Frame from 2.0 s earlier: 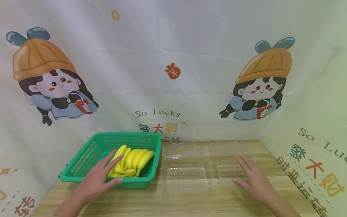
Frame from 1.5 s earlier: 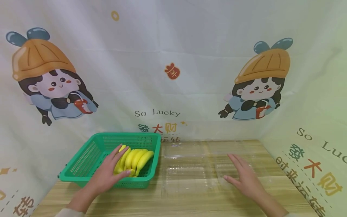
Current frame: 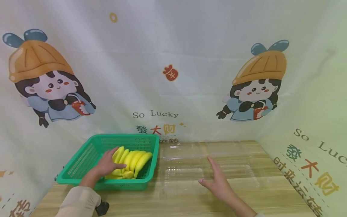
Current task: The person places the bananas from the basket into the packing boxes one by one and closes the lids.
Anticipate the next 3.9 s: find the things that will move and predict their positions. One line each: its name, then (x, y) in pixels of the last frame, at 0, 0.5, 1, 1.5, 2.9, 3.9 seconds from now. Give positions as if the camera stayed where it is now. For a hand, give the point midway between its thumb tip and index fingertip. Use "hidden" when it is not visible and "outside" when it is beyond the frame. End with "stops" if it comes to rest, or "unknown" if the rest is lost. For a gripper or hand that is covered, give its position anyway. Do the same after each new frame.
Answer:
yellow banana bunch: (119, 161) (119, 161) (119, 161) (118, 162) (135, 146) (158, 150)
left hand: (123, 153) (121, 153) (120, 154) (118, 152) (129, 137) (152, 142)
right hand: (197, 163) (194, 166) (195, 170) (196, 170) unknown

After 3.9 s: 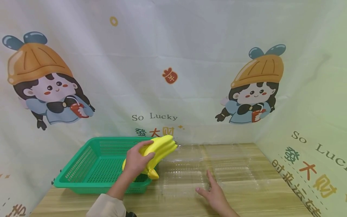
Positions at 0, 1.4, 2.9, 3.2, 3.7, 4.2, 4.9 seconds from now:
yellow banana bunch: (158, 152) (184, 165) (186, 171) (187, 172) (184, 174) stops
left hand: (151, 145) (175, 157) (176, 163) (177, 163) (174, 163) (171, 160) (165, 156)
right hand: (196, 173) (196, 173) (196, 173) (196, 174) (196, 173) (196, 171) (197, 158)

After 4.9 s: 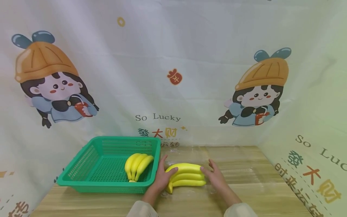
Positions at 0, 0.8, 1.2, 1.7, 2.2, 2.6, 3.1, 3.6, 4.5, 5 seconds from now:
yellow banana bunch: (186, 175) (188, 182) (188, 182) (188, 182) (188, 182) (189, 182) (190, 183) (190, 184) (191, 180) (190, 176)
right hand: (199, 159) (203, 159) (203, 158) (203, 158) (205, 157) (207, 157) (212, 158) (212, 161) (209, 169) (207, 169)

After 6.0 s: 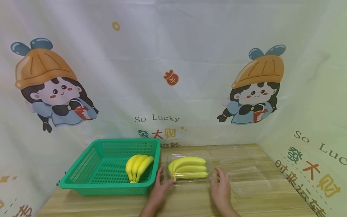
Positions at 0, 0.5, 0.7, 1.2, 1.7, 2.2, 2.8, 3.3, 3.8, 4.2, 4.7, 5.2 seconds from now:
yellow banana bunch: (188, 168) (187, 167) (187, 167) (188, 167) (187, 166) (187, 164) (186, 161) stops
left hand: (164, 167) (163, 169) (163, 170) (163, 170) (163, 170) (163, 168) (164, 169) (171, 169) (172, 166) (160, 159) (149, 159) (144, 157)
right hand: (206, 168) (207, 167) (207, 168) (206, 168) (206, 168) (206, 166) (204, 165) (202, 164) (205, 164) (214, 164) (225, 165) (234, 166)

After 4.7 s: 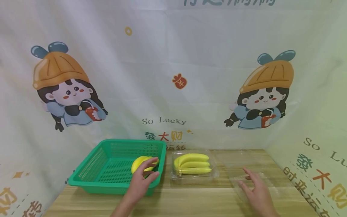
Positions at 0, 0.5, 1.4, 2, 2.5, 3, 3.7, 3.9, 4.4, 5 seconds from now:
yellow banana bunch: (142, 164) (142, 164) (145, 168) (145, 167) (146, 165) (147, 165) (146, 165) (145, 166) (141, 160) (139, 156)
clear plastic clamshell box: (252, 174) (252, 174) (252, 174) (252, 174) (251, 174) (248, 176) (242, 176) (241, 176) stops
left hand: (155, 160) (151, 158) (145, 156) (146, 161) (146, 161) (147, 161) (145, 163) (143, 162) (139, 156) (138, 152)
right hand: (232, 170) (240, 171) (252, 172) (261, 171) (264, 172) (264, 175) (260, 179) (258, 178) (256, 178) (255, 179)

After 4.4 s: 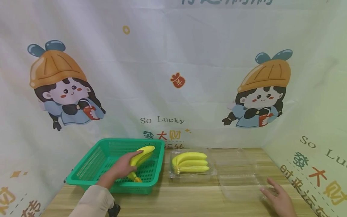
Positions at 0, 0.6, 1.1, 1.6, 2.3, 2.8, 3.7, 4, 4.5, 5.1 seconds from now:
yellow banana bunch: (139, 159) (137, 155) (142, 152) (148, 147) (165, 149) (185, 155) (201, 162) (207, 164) (211, 164) (218, 163)
left hand: (138, 155) (136, 151) (140, 147) (146, 144) (162, 146) (180, 152) (194, 160) (199, 161) (203, 161) (212, 160)

